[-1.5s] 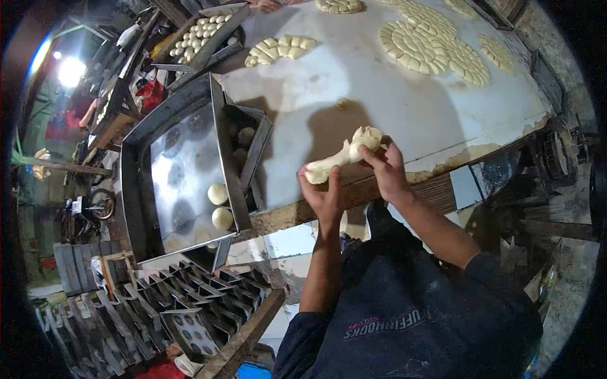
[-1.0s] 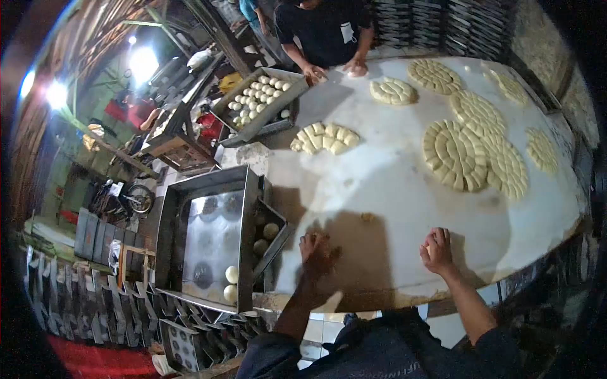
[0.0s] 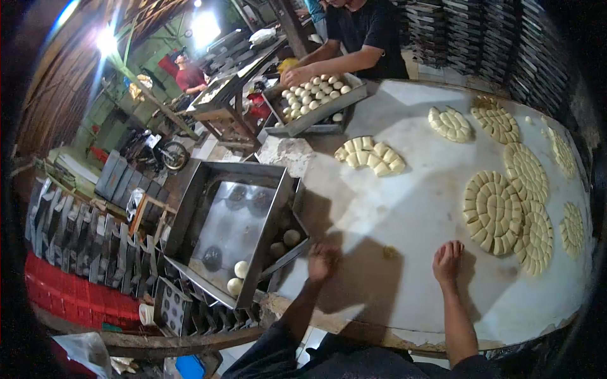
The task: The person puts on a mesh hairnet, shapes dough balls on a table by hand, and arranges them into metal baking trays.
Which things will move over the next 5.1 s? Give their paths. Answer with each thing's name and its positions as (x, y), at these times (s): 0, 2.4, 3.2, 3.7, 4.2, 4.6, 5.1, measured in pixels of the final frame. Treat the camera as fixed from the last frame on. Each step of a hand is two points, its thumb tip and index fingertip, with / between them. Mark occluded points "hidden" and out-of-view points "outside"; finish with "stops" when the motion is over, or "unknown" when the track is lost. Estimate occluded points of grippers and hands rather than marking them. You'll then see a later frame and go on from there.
pale dough ball: hidden (335, 222) (325, 283) hidden hidden hidden (257, 314)
pale dough ball: hidden (347, 221) (430, 317) hidden hidden hidden (367, 270)
left hand: (336, 257)/(335, 251) (342, 226)/(345, 220) (318, 289)/(321, 286) (383, 295)/(380, 287) (375, 292)/(377, 284) (363, 257)/(362, 249) (225, 304)/(227, 292)
right hand: (442, 252)/(444, 250) (444, 269)/(447, 270) (436, 322)/(441, 321) (418, 294)/(423, 292) (419, 289)/(422, 286) (438, 253)/(440, 252) (360, 263)/(360, 265)

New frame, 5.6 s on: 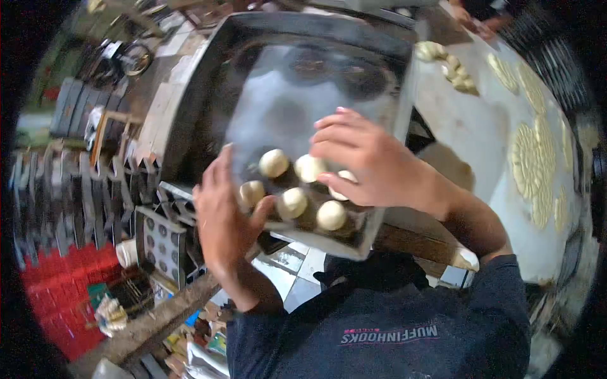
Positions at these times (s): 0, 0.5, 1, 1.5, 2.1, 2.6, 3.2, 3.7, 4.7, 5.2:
pale dough ball: hidden hidden (438, 102) (448, 208) hidden hidden hidden hidden (223, 181) (223, 181)
pale dough ball: hidden hidden (446, 97) (454, 214) hidden hidden hidden (441, 150) (242, 153) (242, 153)
left hand: (261, 197)/(229, 145) (455, 110)/(447, 76) (462, 114)/(448, 107) (451, 230)/(452, 219) (449, 185)/(447, 168) (439, 175)/(432, 163) (440, 188)/(441, 176) (242, 182)/(226, 162) (465, 110)/(453, 107) (465, 91)/(448, 87)
right hand: (328, 175)/(318, 153) (500, 226)/(501, 228) (511, 214)/(513, 216) (459, 220)/(466, 217) (501, 213)/(507, 211) (505, 193)/(508, 190) (501, 191)/(502, 190) (448, 157)/(437, 135) (505, 227)/(506, 229) (508, 216)/(509, 216)

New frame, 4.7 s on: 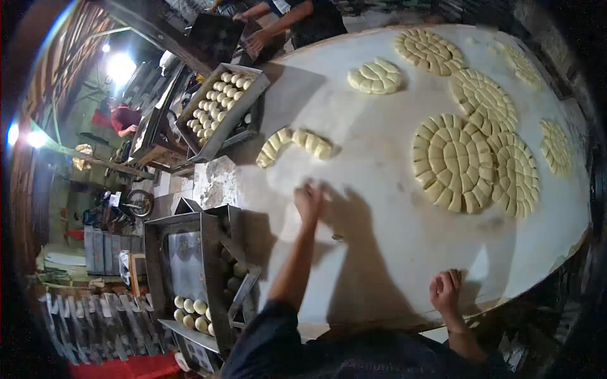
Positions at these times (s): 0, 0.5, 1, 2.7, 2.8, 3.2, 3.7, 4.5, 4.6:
pale dough ball: hidden (309, 173) (330, 278) hidden hidden (319, 327) (250, 325) (173, 309) (173, 309)
pale dough ball: hidden (320, 173) (343, 274) hidden hidden (411, 276) (160, 308) (167, 307) (167, 307)
left hand: (322, 185)/(315, 187) (314, 164)/(302, 171) (338, 279)/(334, 268) (274, 285)/(282, 282) (297, 268)/(293, 264) (309, 341)/(306, 327) (164, 312)/(158, 304) (309, 238)/(294, 227) (285, 195)/(260, 189)
right hand: (432, 279)/(437, 280) (440, 258)/(443, 257) (333, 302)/(338, 281) (408, 243)/(408, 240) (392, 230)/(393, 227) (408, 264)/(409, 268) (150, 324)/(142, 318) (394, 274)/(400, 276) (421, 285)/(424, 285)

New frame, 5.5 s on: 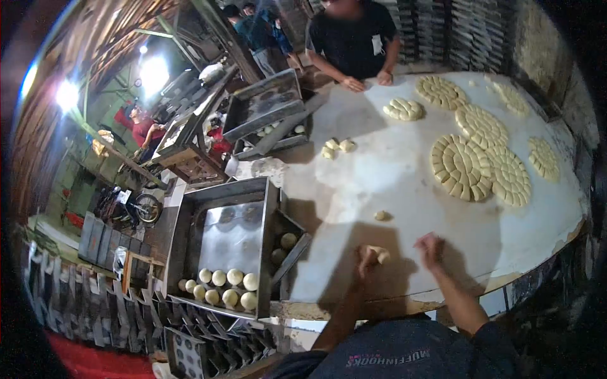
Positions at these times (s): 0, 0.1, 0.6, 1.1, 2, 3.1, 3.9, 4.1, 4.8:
pale dough ball: (373, 252) (375, 260) (333, 277) hidden hidden (367, 248) hidden hidden hidden
pale dough ball: (383, 256) (387, 260) (430, 271) hidden hidden (392, 259) (440, 246) (416, 271) hidden
left hand: (362, 258)/(370, 249) (371, 260)/(372, 253) (352, 286)/(346, 278) (399, 265)/(392, 257) (359, 223)/(356, 220) (367, 250)/(371, 248) (389, 242)/(375, 225) (388, 274)/(378, 265) (346, 313)/(345, 309)
right hand: (417, 242)/(420, 243) (385, 260)/(391, 259) (429, 263)/(438, 263) (421, 254)/(425, 249) (417, 211)/(421, 209) (378, 245)/(375, 242) (439, 247)/(446, 249) (413, 276)/(420, 274) (347, 313)/(351, 311)

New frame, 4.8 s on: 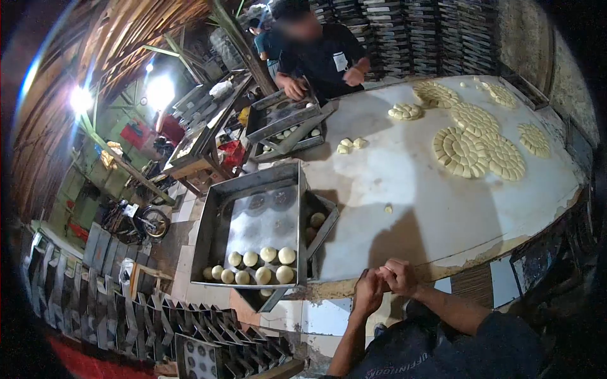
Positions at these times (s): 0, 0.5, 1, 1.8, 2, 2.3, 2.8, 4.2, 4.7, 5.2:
pale dough ball: hidden hidden hidden (429, 206) (417, 201) (392, 191) (222, 255) stops
pale dough ball: (343, 149) (343, 149) (343, 149) (343, 149) (343, 149) (343, 149) hidden (378, 153) (351, 239) (368, 254)
pale dough ball: (346, 142) (346, 142) (346, 142) (346, 142) (346, 142) (346, 142) hidden (379, 151) (360, 239) (403, 240)
cut dough chunk: (359, 143) (359, 143) (359, 143) (359, 143) (359, 143) (359, 143) hidden (405, 145) (415, 158) (415, 158)
left hand: (380, 276)/(378, 273) (389, 269)/(385, 261) (401, 233)/(396, 230) (393, 223)/(391, 214) (396, 260)/(393, 249) (224, 250)/(222, 237) (208, 265)/(208, 250) (372, 143)/(373, 144) (356, 238)/(352, 238) (373, 249)/(367, 251)
right hand: (382, 271)/(385, 271) (459, 235)/(464, 233) (453, 226)/(453, 221) (429, 198)/(430, 198) (452, 214)/(450, 214) (380, 184)/(381, 187) (223, 252)/(218, 245) (456, 182)/(457, 181) (415, 224)/(416, 227) (396, 240)/(398, 237)

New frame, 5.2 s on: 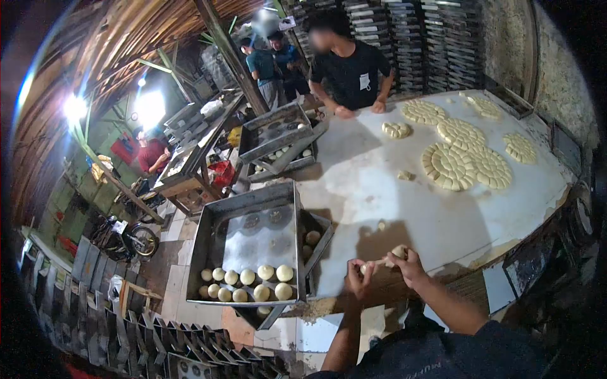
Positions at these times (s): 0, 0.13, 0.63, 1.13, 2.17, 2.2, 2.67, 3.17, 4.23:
pale dough ball: (398, 253) (418, 254) hidden hidden hidden hidden hidden hidden hidden
small dough scrap: hidden hidden hidden hidden (382, 234) (375, 236) hidden hidden (386, 219)
left hand: (370, 263)/(363, 265) (362, 261)/(357, 261) (381, 236)/(372, 232) (374, 227)/(370, 229) (358, 252)/(355, 248) (354, 252)/(351, 249) (370, 240)/(370, 235) (416, 204)/(412, 208) (368, 242)/(371, 239)
right hand: (391, 253)/(393, 251) (415, 249)/(416, 248) (431, 214)/(436, 208) (422, 207)/(423, 204) (375, 229)/(379, 230) (367, 231)/(372, 231) (373, 237)/(373, 243) (442, 210)/(445, 213) (424, 209)/(425, 206)

